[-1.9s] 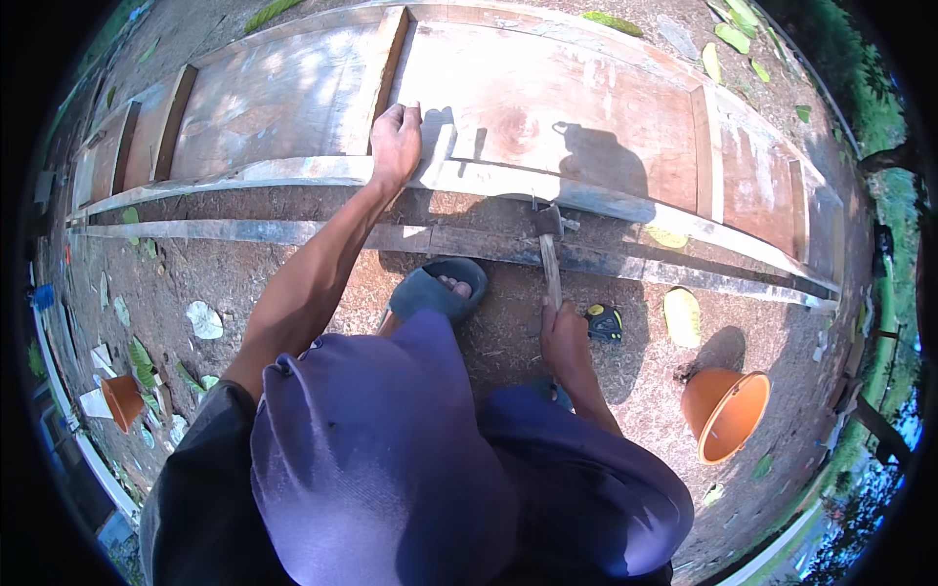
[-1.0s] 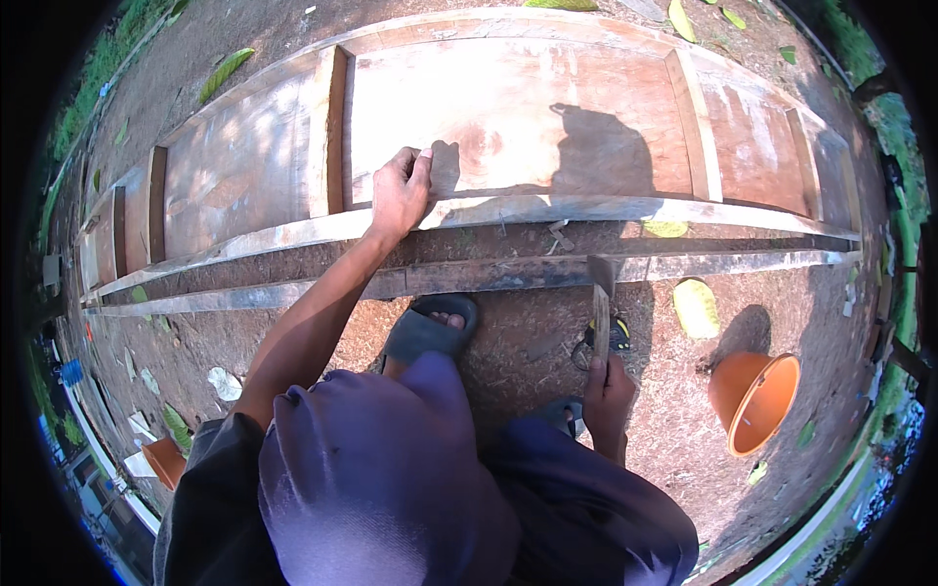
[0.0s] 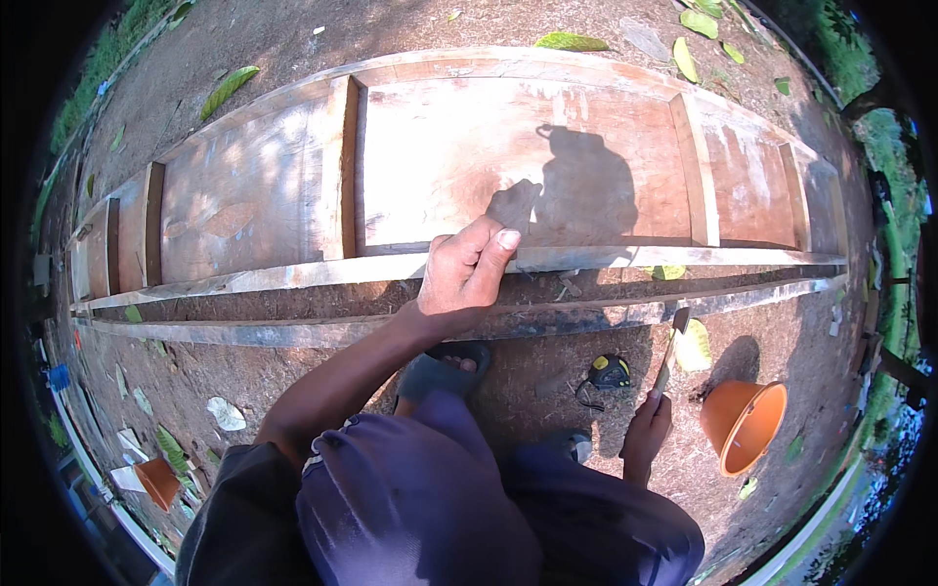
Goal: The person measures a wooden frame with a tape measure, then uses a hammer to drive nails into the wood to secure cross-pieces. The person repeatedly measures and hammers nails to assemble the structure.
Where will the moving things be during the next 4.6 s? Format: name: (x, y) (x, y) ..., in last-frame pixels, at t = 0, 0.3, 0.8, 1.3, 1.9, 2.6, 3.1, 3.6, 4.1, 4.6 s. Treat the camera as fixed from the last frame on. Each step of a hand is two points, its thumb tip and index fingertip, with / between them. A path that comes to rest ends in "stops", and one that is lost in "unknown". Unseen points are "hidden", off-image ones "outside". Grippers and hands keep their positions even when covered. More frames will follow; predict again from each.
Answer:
hatchet with wooden handle: (667, 363) (650, 421) (639, 418) stops
small whitish wood strip: hidden hidden (709, 414) (709, 414) (711, 406) (571, 302) (518, 288) (512, 291) (501, 283) (517, 289)
left hand: (505, 229)/(500, 255) (576, 271)/(563, 295) (613, 339)/(586, 349) (612, 350)/(574, 350) (589, 364)/(565, 360) (493, 441)/(529, 438) (409, 420)/(485, 432) (410, 427)/(486, 434) (406, 439)/(466, 466) (525, 326)/(502, 350)
right hand: (655, 392)/(647, 400) (637, 441)/(635, 442) (745, 434)/(750, 430) (756, 407)/(753, 398) (704, 412)/(710, 410) (578, 308)/(575, 304) (521, 291)/(524, 286) (514, 291)/(520, 286) (499, 283)/(508, 279) (746, 396)/(742, 391)

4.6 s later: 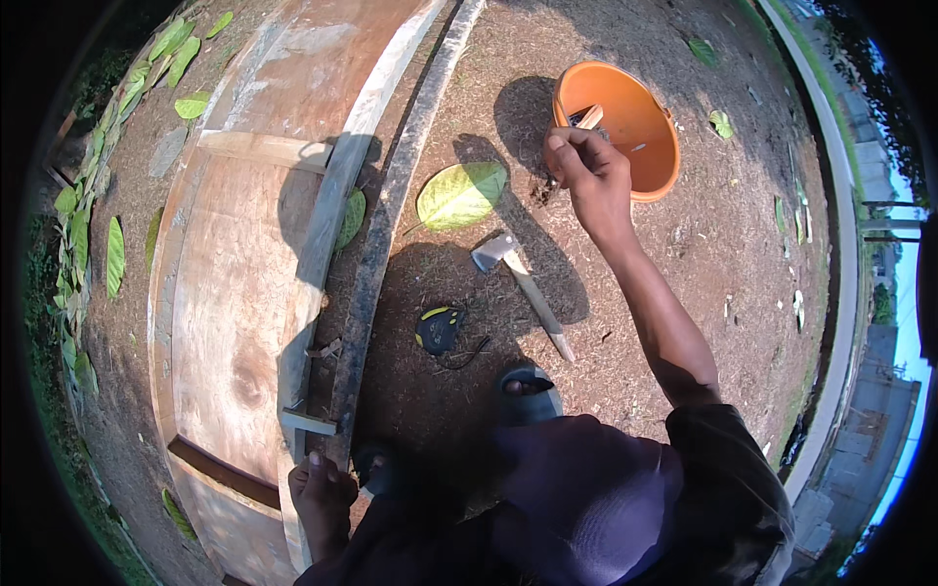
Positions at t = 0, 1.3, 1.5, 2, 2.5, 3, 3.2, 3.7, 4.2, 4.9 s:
hatchet with wooden handle: (525, 287) (525, 287) (525, 287) (540, 260) (357, 385) (295, 434) (287, 434) (303, 416) (282, 417) (286, 418)
small whitish wood strip: (308, 422) (308, 422) (308, 422) (312, 407) (311, 408) (309, 417) (309, 420) (304, 439) (298, 431) (296, 437)
steel nail: hidden (448, 454) (390, 465) (274, 419) (277, 411) (277, 421) (277, 426) (277, 437) stops
left hand: (316, 454)/(337, 472) (454, 421)/(466, 423) (390, 430)/(402, 430) (285, 400)/(283, 391) (282, 397)/(280, 390) (289, 401)/(287, 395) (288, 399)/(287, 394) (330, 424)/(297, 416) (376, 414)/(333, 404) (372, 414)/(333, 402)
right hand: (543, 149)/(540, 146) (461, 409)/(464, 417) (460, 362)/(461, 347) (545, 268)/(553, 263) (390, 388)/(389, 374) (330, 430)/(333, 411) (329, 431)/(334, 412) (347, 416)/(346, 398) (332, 428)/(339, 403) (329, 430)/(343, 407)

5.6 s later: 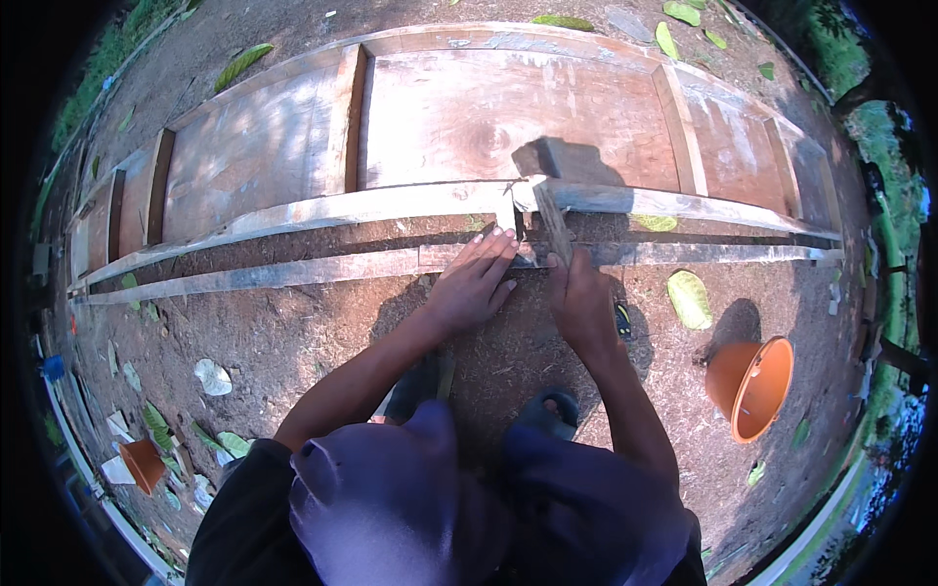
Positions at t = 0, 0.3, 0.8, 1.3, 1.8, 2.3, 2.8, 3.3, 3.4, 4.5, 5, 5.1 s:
hatchet with wooden handle: (550, 215) (606, 219) (550, 220) (646, 159) (628, 147) (704, 148) (725, 158) (755, 209) (691, 273) (525, 227) (665, 354) (661, 359)
left hand: (509, 288)/(511, 245) (508, 286)/(510, 242) (505, 282)/(508, 239) (489, 266)/(488, 224) (421, 204)/(403, 174) (416, 203)/(399, 177) (418, 206)/(400, 178) (422, 207)/(404, 180) (429, 203)/(410, 176) (428, 202)/(408, 176) (416, 204)/(399, 180) (416, 203)/(399, 180)
right hand: (555, 257)/(566, 265) (562, 252)/(572, 257) (555, 253)/(564, 257) (606, 246)/(597, 229) (604, 244)/(595, 240) (648, 248)/(631, 251) (647, 261)/(623, 261) (639, 273)/(612, 270) (611, 286)/(599, 277) (538, 271)/(551, 283) (628, 383)/(637, 381) (627, 386)/(641, 383)

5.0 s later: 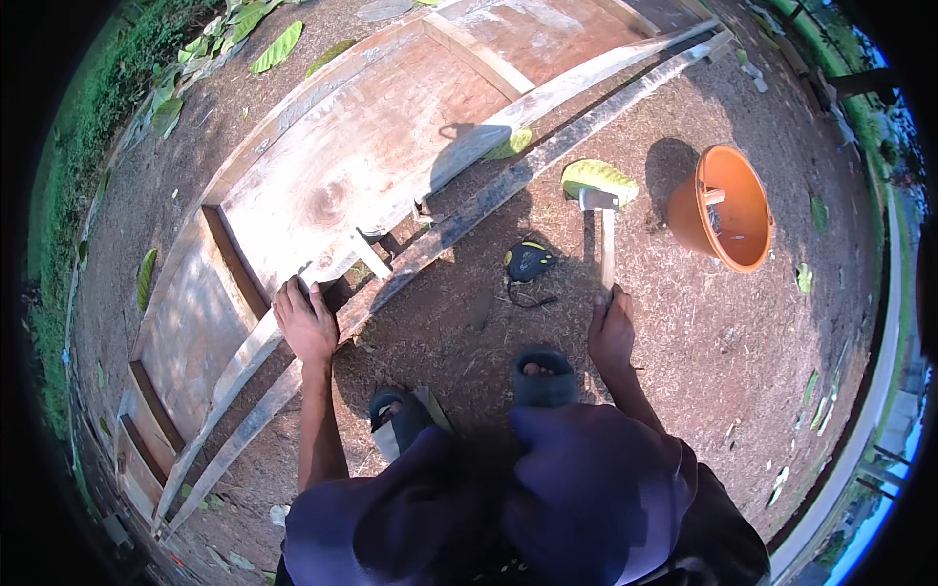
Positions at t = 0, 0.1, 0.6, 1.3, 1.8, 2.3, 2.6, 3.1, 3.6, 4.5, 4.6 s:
hatchet with wooden handle: (607, 249) (607, 256) (608, 250) (608, 250) (608, 250) (608, 250) (608, 250) (603, 237) (617, 237) (426, 276) (421, 272)
steel nail: hidden hidden hidden hidden hidden (687, 167) (536, 317) (373, 273) (380, 263) stops
left hand: (310, 290)/(290, 281) (310, 289)/(289, 281) (297, 290)/(280, 281) (276, 286)/(265, 279) (303, 267)/(305, 285) (353, 287)/(356, 285) (527, 331)/(523, 323) (376, 269)/(380, 277) (376, 260)/(375, 262) (385, 268)/(381, 265) (384, 268)/(380, 265)
right hand: (593, 298)/(603, 289) (594, 302)/(608, 289) (570, 246)/(582, 225) (699, 211)/(700, 207) (697, 215)/(701, 206) (702, 167)/(694, 170) (546, 304)/(543, 300) (559, 278)/(585, 260) (603, 264)/(606, 272) (457, 316)/(465, 310) (455, 315)/(463, 308)

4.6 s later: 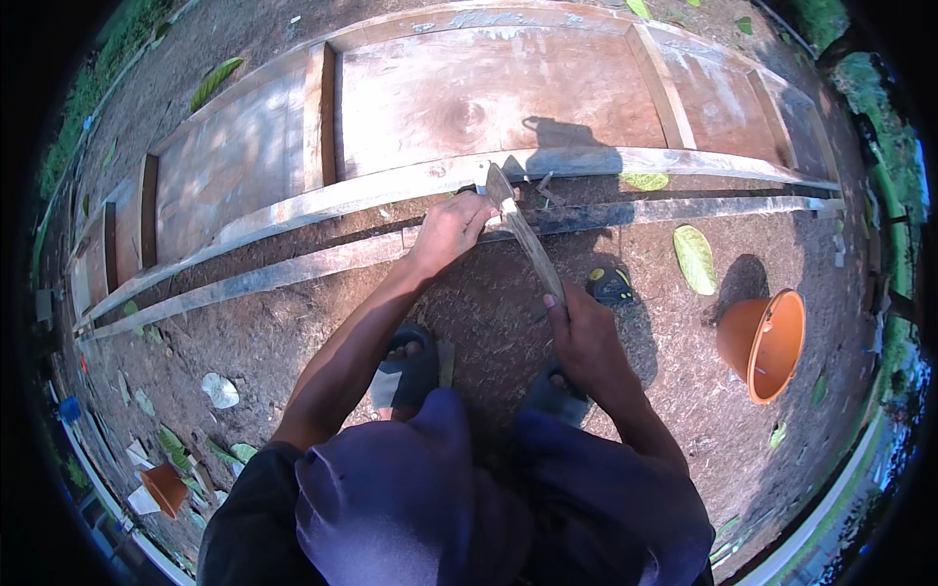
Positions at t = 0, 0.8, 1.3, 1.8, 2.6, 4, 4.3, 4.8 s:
hatchet with wooden handle: (526, 239) (537, 225) (549, 209) (534, 218) (558, 206) (532, 218) (608, 259) (654, 305)
left hand: (493, 212)/(488, 208) (472, 185)/(474, 180) (503, 144)/(486, 150) (503, 137)/(487, 146) (499, 133)/(482, 145) (492, 137)/(476, 147) (492, 133)/(474, 146) (425, 129)/(423, 122)
right hand: (551, 300)/(556, 297) (557, 292)/(559, 292) (564, 283)/(568, 277) (560, 286)/(567, 274) (579, 273)/(583, 269) (552, 293)/(556, 286) (605, 314)/(609, 302) (595, 298)/(633, 290)

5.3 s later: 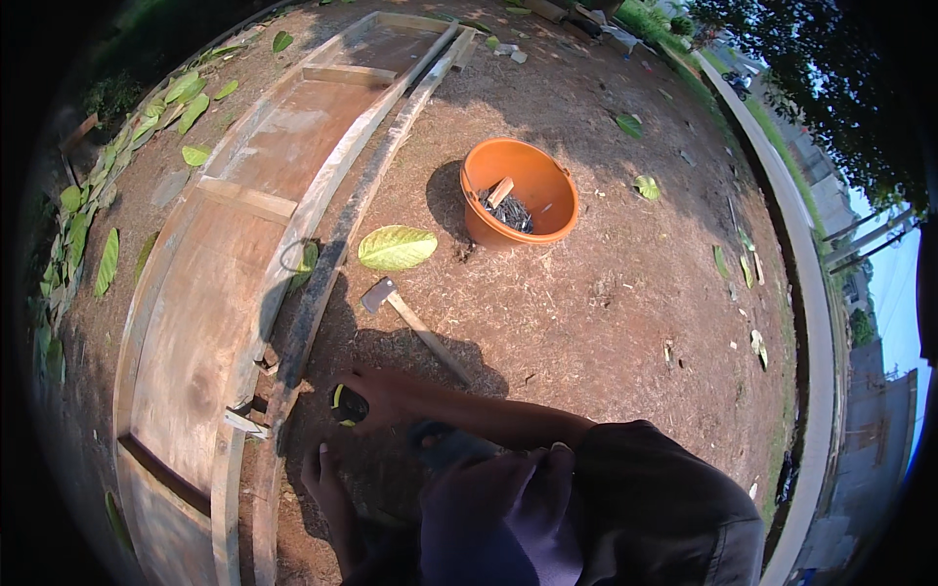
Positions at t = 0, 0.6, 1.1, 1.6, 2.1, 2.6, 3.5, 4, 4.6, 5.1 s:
black and yellow tape measure: (349, 404) (376, 461) (423, 475) (311, 395) (317, 397) (346, 406) stops
left hand: (325, 444)/(331, 438) (367, 444)/(378, 440) (188, 473)/(205, 472) (236, 451)/(224, 450) (245, 455)/(218, 452) (245, 451)/(212, 449) (244, 424)/(222, 439) (246, 425)/(226, 440) unknown
right hand: (362, 426)/(339, 371) (394, 473)/(365, 432) (482, 448)/(448, 431) (293, 382)/(298, 376) (291, 380)/(301, 382) (328, 404)/(332, 395) (335, 408)/(343, 400) stops

